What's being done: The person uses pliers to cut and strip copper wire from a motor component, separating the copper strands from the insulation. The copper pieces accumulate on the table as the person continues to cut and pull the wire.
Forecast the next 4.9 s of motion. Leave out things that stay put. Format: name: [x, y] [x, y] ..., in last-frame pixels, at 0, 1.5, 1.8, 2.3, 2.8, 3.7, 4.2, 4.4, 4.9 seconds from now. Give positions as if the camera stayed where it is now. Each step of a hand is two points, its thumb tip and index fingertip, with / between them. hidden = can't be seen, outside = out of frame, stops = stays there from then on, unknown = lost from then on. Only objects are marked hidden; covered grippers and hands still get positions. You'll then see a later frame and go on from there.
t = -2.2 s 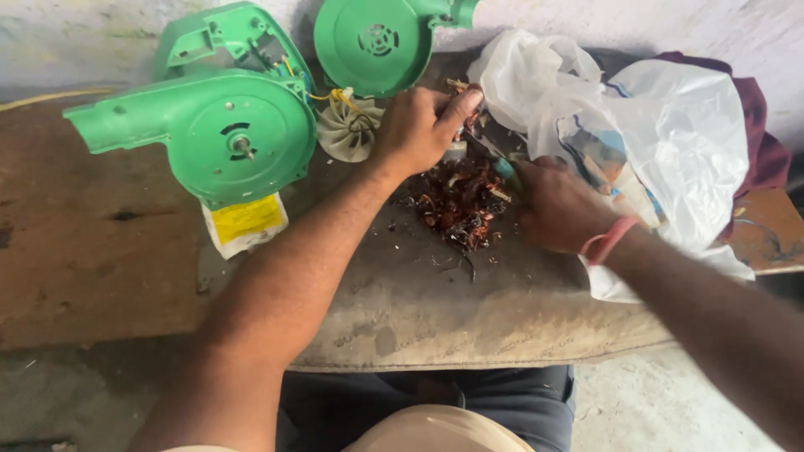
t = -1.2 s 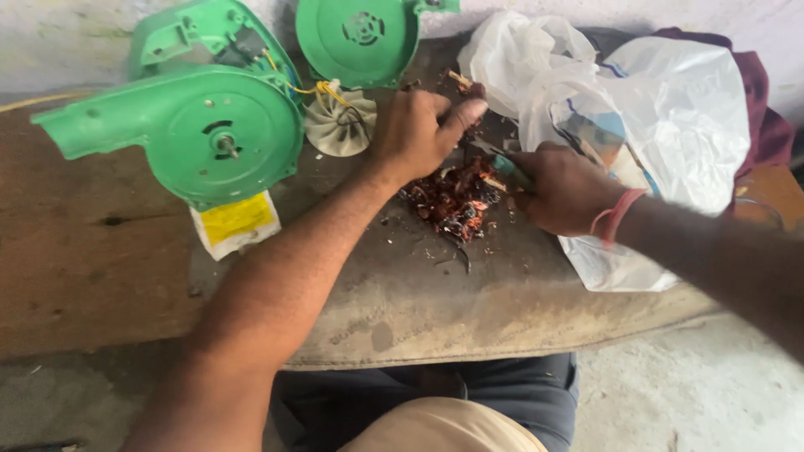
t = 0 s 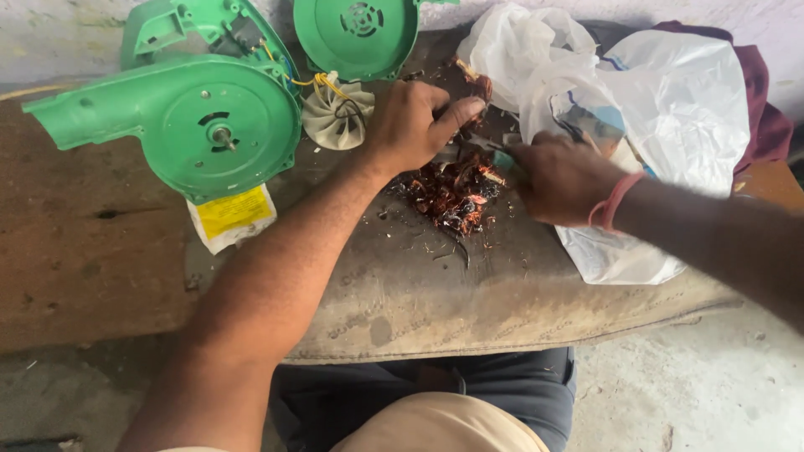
green-handled pliers: [505, 159] [510, 218] stops
motor stator with copper windings: [450, 138] [431, 112] [432, 115] [430, 118] [433, 118] [435, 122] [439, 122] [440, 120] [444, 111]
large white plastic bag with packets: [643, 148] [643, 148] [643, 148] [676, 152] [687, 142] [675, 144] stops
small crumpled white plastic bag: [521, 53] [521, 53] [521, 53] [521, 53] [521, 53] outside [599, 26] [552, 83] [588, 84]
left hand: [479, 106]/[431, 133] [414, 61]/[396, 105] [419, 65]/[399, 110] [425, 72]/[401, 116] [427, 69]/[403, 113] [436, 75]/[413, 117] [444, 78]/[420, 114] [441, 70]/[417, 111] [429, 55]/[417, 95]
right hand: [516, 183]/[513, 170] [514, 250]/[524, 226] [525, 175]/[534, 101] [658, 147]/[641, 133] [680, 157]/[668, 139] [617, 17]/[641, 11] [618, 36]/outside [512, 93]/[546, 24] [447, 125]/[448, 88]

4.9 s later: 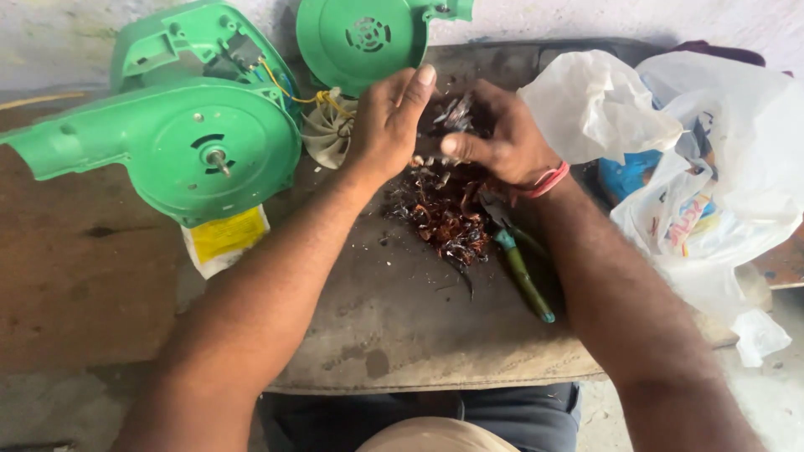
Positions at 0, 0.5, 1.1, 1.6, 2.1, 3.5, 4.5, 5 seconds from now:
green-handled pliers: [515, 251] [515, 251] [515, 251] [515, 251] [515, 251] [515, 251] [530, 229] [526, 188]
motor stator with copper windings: [445, 131] [452, 147] [451, 148] [458, 149] [455, 147] [448, 147] [440, 146] [445, 162]
left hand: [428, 73]/[417, 113] [447, 180]/[442, 130] [473, 186]/[459, 131] [483, 172]/[452, 144] [478, 170]/[444, 140] [471, 172]/[447, 142] [432, 103]/[417, 140] [449, 132]/[428, 150]
right hand: [447, 147]/[450, 106] [471, 145]/[469, 123] [476, 130]/[469, 114] [495, 111]/[490, 128] [488, 160]/[495, 143] [531, 94]/[510, 102] [537, 265]/[538, 251] [553, 224]/[542, 215]

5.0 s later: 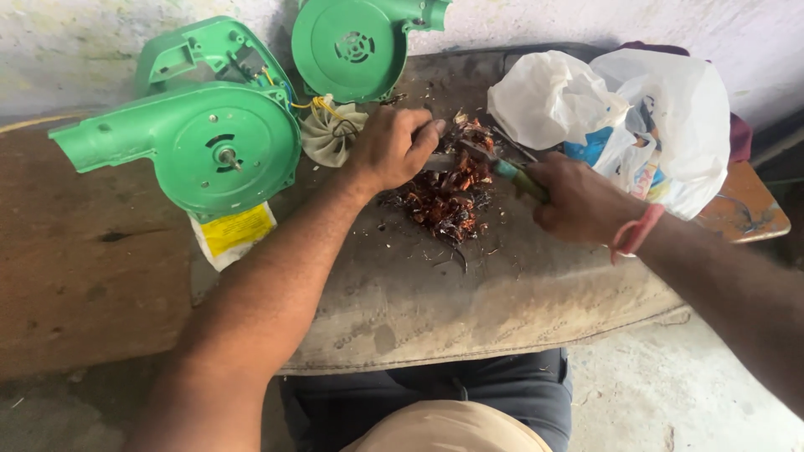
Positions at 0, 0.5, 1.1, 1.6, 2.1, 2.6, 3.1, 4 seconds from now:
green-handled pliers: [511, 172] [503, 169] [495, 169] [493, 169] [503, 172] [491, 175] [477, 156] [500, 170]
motor stator with copper windings: [440, 152] [442, 153] [444, 155] [449, 142] [451, 152] [449, 155] [438, 131] [449, 151]
left hand: [442, 125]/[424, 143] [442, 124]/[426, 145] [452, 121]/[430, 149] [451, 98]/[436, 130] [456, 115]/[428, 144] [455, 115]/[432, 144] [434, 83]/[422, 120] [459, 112]/[432, 144]
right hand: [537, 200]/[527, 194] [541, 196]/[543, 200] [523, 197]/[513, 194] [491, 202]/[498, 190] [536, 201]/[513, 191] [516, 208]/[515, 203] [479, 184]/[485, 169] [512, 202]/[521, 195]

